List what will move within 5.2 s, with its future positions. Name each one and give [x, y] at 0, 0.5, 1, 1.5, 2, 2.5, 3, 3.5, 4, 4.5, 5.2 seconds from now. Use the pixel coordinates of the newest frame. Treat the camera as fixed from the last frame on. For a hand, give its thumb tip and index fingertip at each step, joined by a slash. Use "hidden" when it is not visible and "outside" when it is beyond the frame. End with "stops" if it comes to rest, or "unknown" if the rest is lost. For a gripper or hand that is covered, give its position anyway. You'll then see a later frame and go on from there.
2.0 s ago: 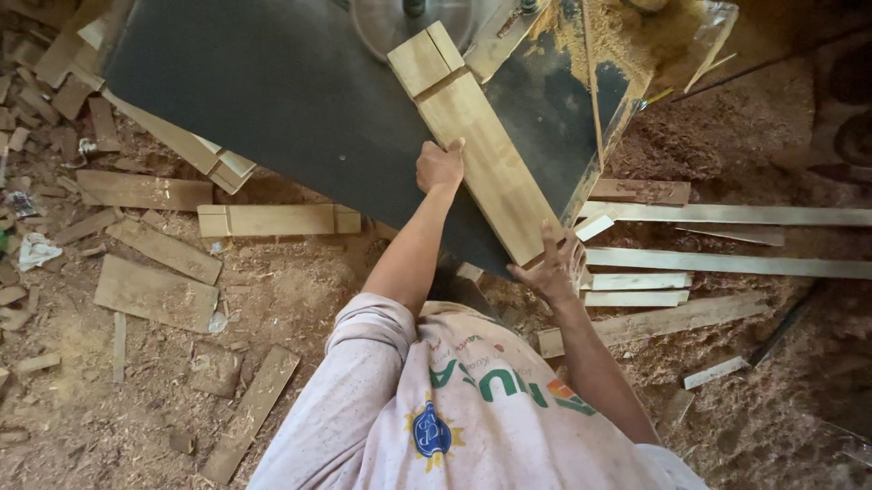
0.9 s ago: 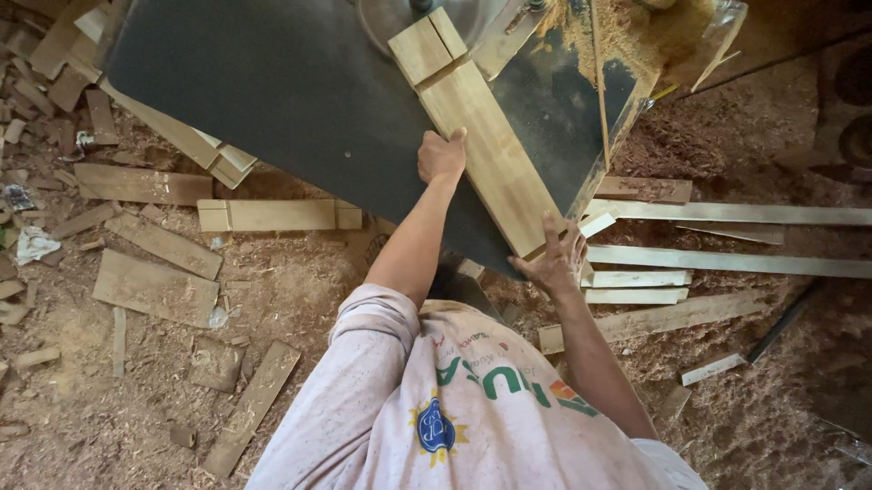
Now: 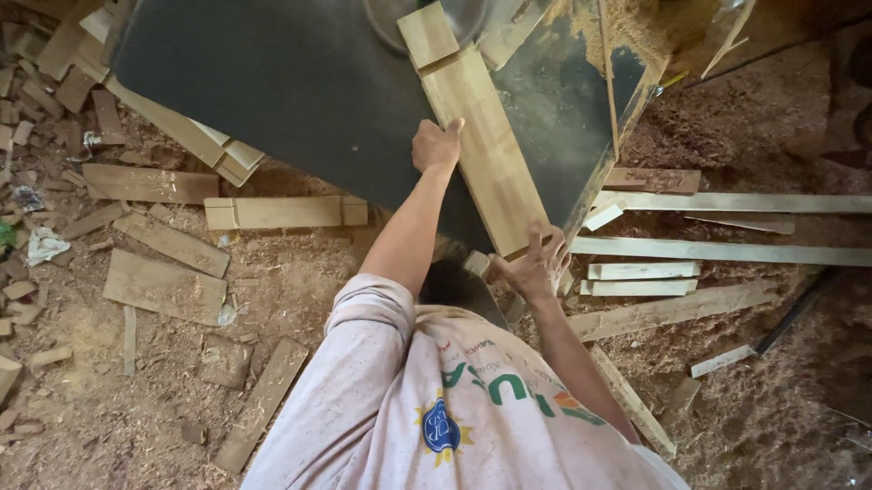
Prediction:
light wooden board with notched ends: [485, 147] [469, 153] [456, 161] [464, 201] [487, 251] [552, 275] [578, 269] [542, 246] [528, 225] [525, 198] [520, 182]
left hand: [458, 123]/[439, 132] [445, 122]/[431, 137] [435, 122]/[424, 138] [441, 181]/[425, 191] [464, 247]/[446, 252] [531, 262]/[519, 275] [509, 256]/[510, 218] [533, 251]/[527, 220] [531, 234]/[513, 190] [528, 216]/[511, 168] [523, 198]/[505, 152]
right hand: [489, 256]/[536, 217] [456, 263]/[506, 239] [429, 268]/[484, 239] [461, 315]/[506, 285] [523, 334]/[544, 323] [576, 370]/[573, 346] [604, 370]/[600, 309] [553, 327]/[587, 275] [541, 320]/[582, 266] [552, 297]/[581, 246] [548, 282]/[575, 227]

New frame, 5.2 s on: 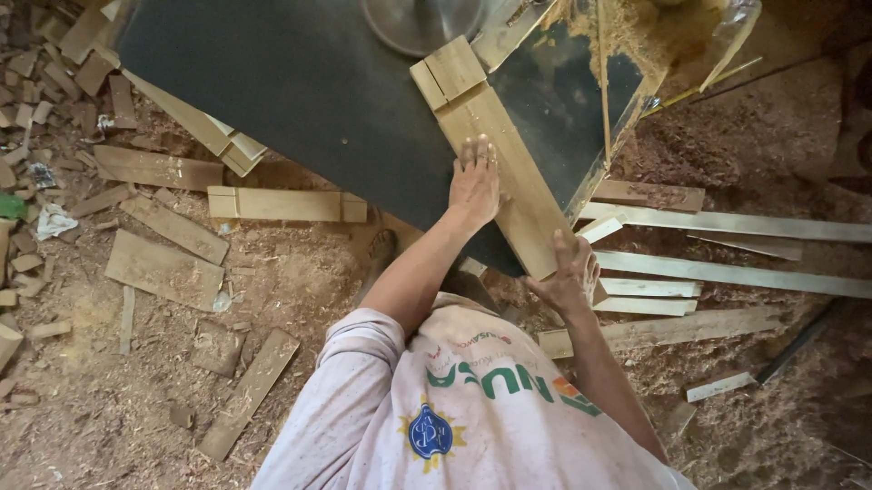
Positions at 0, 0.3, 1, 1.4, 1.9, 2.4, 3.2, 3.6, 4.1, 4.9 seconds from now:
light wooden board with notched ends: [503, 180] [500, 173] [496, 157] [493, 152] [490, 147] [488, 144] [482, 144] [472, 146] [464, 150] [449, 159]
left hand: [505, 196]/[489, 149] [502, 191]/[486, 142] [497, 176]/[478, 128] [496, 168]/[475, 121] [493, 163]/[471, 114] [488, 158]/[468, 112] [479, 159]/[463, 111] [472, 162]/[458, 113] [460, 164]/[452, 114] [441, 166]/[442, 111]
right hand: [525, 283]/[556, 229] [522, 276]/[553, 225] [512, 262]/[548, 211] [511, 255]/[546, 204] [510, 249]/[544, 197] [508, 248]/[542, 194] [496, 248]/[534, 196] [481, 248]/[522, 200] [462, 254]/[508, 208] [424, 258]/[474, 222]

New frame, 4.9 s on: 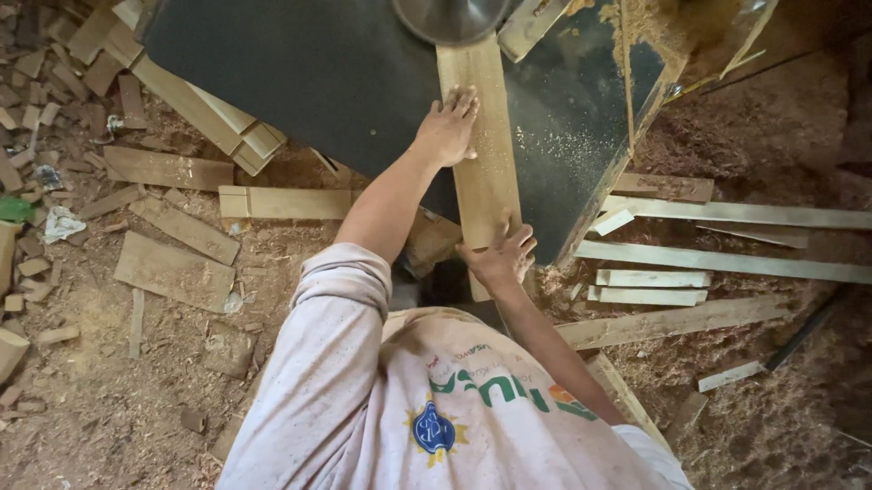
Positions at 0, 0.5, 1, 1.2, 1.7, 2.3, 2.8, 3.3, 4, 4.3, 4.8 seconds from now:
light wooden board with notched ends: [484, 147] [495, 215] [501, 242] [488, 253] [405, 252] [352, 319] [387, 265] [375, 228] [336, 198] [316, 195] [307, 194]
left hand: [476, 155]/[476, 100] [489, 227]/[478, 181] [470, 209]/[461, 226] [428, 221]/[449, 242] [360, 259]/[389, 235] [248, 350]/[235, 332] [203, 275]/[195, 271] [280, 321]/[282, 326] [273, 317]/[280, 324] [272, 313]/[278, 319] [266, 311]/[273, 317]
right hand: [458, 246]/[507, 210] [509, 315]/[542, 261] [541, 323]/[570, 269] [541, 335]/[554, 302] [422, 269]/[421, 259] [431, 341]/[432, 305] [439, 296]/[432, 270] [393, 245]/[403, 240] [340, 214]/[347, 186] [323, 212]/[318, 179] [307, 209]/[306, 181]

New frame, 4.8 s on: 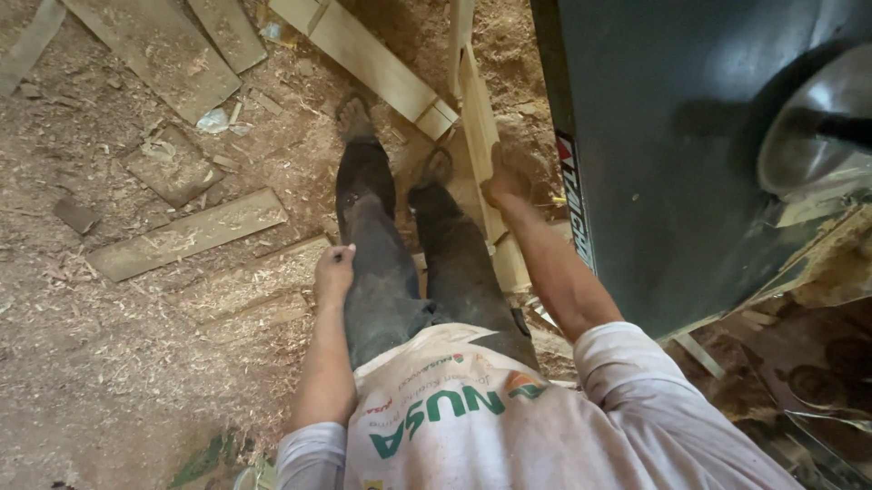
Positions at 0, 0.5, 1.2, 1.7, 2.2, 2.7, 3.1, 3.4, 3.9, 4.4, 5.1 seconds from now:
light wooden board with notched ends: [489, 166] [487, 158] [515, 265] [734, 336] [592, 424] [644, 407] [672, 387] [668, 381] [662, 397] [674, 393] [686, 363]
left hand: [351, 248]/[348, 252] [347, 246]/[345, 250] [424, 250]/[408, 245] [571, 312]/[582, 302] [611, 408]/[589, 379] [683, 415]/[673, 385] [666, 399]/[668, 385] [658, 372]/[639, 352] [644, 376]/[668, 357] [648, 387]/[655, 378] [667, 388]/[695, 357]
right hand: [481, 185]/[496, 147] [476, 161]/[489, 125] [533, 312]/[546, 274] [599, 458]/[654, 437] [559, 453]/[625, 421] [600, 428]/[658, 420] [619, 411]/[671, 393] [614, 419]/[671, 416] [632, 450]/[661, 413] [642, 446]/[667, 412] [629, 409]/[670, 400]

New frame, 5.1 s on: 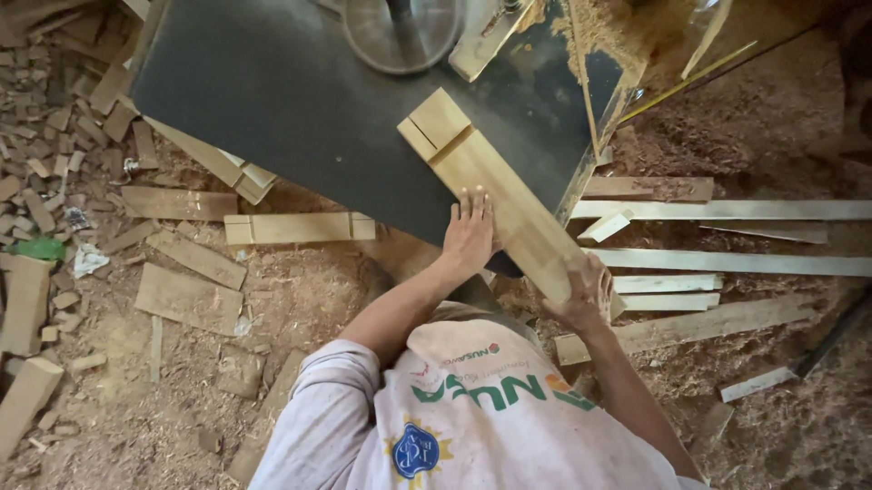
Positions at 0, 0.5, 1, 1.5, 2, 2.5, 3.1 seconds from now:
light wooden board with notched ends: [507, 212] [510, 183] [502, 174] [494, 164] [485, 155] [475, 148] [466, 147]
left hand: [500, 245]/[486, 200] [501, 218]/[487, 169] [494, 208]/[479, 161] [483, 199]/[469, 149] [475, 187]/[459, 139] [468, 180]/[452, 131] [453, 177]/[443, 129]
right hand: [538, 299]/[564, 258] [538, 277]/[563, 230] [529, 271]/[555, 224] [518, 261]/[545, 210] [508, 255]/[537, 204] [500, 245]/[530, 193] [483, 243]/[515, 193]

